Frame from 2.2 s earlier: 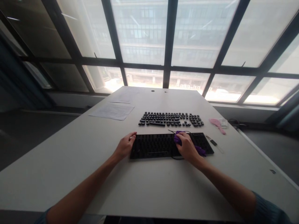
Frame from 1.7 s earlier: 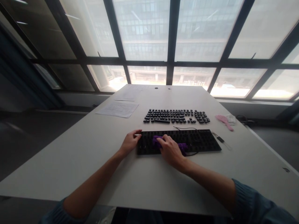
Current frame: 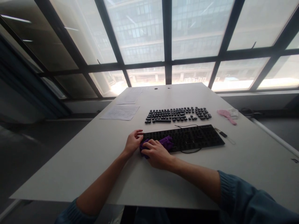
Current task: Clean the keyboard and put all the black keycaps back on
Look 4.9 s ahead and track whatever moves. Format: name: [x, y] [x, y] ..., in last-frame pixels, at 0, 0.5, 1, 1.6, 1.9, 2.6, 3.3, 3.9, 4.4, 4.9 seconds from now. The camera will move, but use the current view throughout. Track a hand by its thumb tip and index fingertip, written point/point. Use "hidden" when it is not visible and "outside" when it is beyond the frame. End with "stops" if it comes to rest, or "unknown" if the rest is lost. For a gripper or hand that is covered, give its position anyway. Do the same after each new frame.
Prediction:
purple cleaning cloth: [160, 144] [162, 143] [161, 142] [160, 143] [162, 142] [157, 133] [158, 137] [162, 138] stops
right hand: [148, 157]/[143, 155] [152, 152]/[148, 153] [151, 152]/[143, 150] [150, 148]/[142, 145] [149, 148]/[145, 149] [156, 137]/[154, 129] [150, 141]/[151, 134] [147, 146]/[146, 138] [152, 140]/[150, 135] [148, 146]/[147, 140]

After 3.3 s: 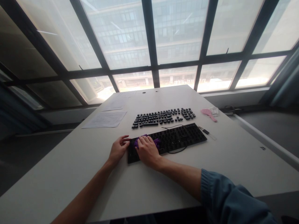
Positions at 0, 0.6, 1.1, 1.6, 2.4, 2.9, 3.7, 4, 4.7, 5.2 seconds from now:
purple cleaning cloth: [146, 141] [149, 143] [148, 142] [150, 142] [148, 146] [148, 146] [145, 145] [140, 145] [145, 144] [145, 144]
right hand: [136, 147]/[137, 139] [132, 153]/[132, 144] [137, 146]/[135, 141] [133, 153]/[133, 146] [168, 130]/[167, 130] [181, 123]/[181, 124] [153, 144]/[151, 138] [148, 152]/[141, 148] [152, 146]/[149, 145] [152, 146]/[149, 144]

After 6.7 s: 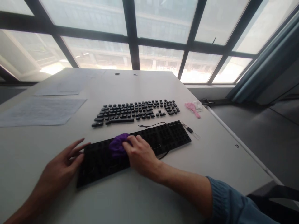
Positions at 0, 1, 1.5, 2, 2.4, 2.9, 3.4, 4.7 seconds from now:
purple cleaning cloth: [120, 145] [119, 143] [131, 137] [120, 154] [128, 144] [125, 145] [124, 143] [118, 151]
right hand: [131, 149]/[126, 147] [116, 156]/[117, 155] [129, 143]/[131, 139] [119, 161]/[120, 160] [130, 150]/[129, 148] [128, 152]/[128, 151] [120, 157]/[121, 153] [123, 160]/[117, 161]

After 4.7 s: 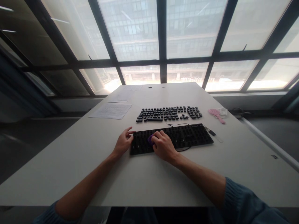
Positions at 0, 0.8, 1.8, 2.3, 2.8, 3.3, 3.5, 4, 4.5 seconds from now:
purple cleaning cloth: [151, 139] [154, 133] [172, 120] [163, 132] [162, 133] [187, 125] [172, 133] [192, 125] [174, 138]
right hand: [156, 143]/[152, 143] [159, 135]/[155, 133] [173, 123]/[172, 117] [166, 131]/[165, 131] [165, 136]/[160, 133] [189, 126]/[186, 122] [174, 135]/[169, 130] [196, 126]/[193, 124] [175, 139]/[170, 137]

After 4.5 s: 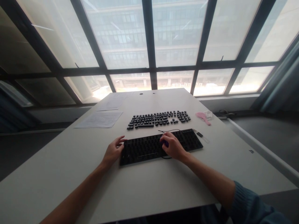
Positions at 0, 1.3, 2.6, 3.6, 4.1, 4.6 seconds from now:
purple cleaning cloth: [165, 142] [160, 145] [220, 131] [141, 128] [152, 131] [138, 135]
left hand: [124, 145]/[125, 136] [125, 145]/[125, 137] [124, 145]/[125, 137] [143, 134]/[140, 118] [151, 130]/[159, 132] [135, 134]/[145, 134]
right hand: [165, 144]/[161, 143] [163, 144]/[158, 142] [220, 124]/[218, 121] [140, 122]/[143, 120] [163, 127]/[162, 129] [161, 141]/[159, 143]

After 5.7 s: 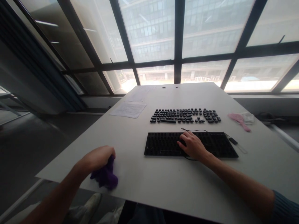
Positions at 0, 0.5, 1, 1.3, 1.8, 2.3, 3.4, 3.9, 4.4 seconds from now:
purple cleaning cloth: [106, 175] [140, 144] [130, 153] [124, 158] [156, 132] [237, 124] [263, 138] stops
left hand: [106, 161]/[114, 159] [141, 138]/[145, 136] unknown
right hand: [179, 142]/[181, 142] [179, 141]/[181, 141] [179, 141]/[182, 141] [179, 141]/[182, 141] [174, 144]/[172, 128] [242, 127]/[238, 118] [217, 125]/[213, 124] [214, 129]/[209, 128] [204, 132]/[199, 132]

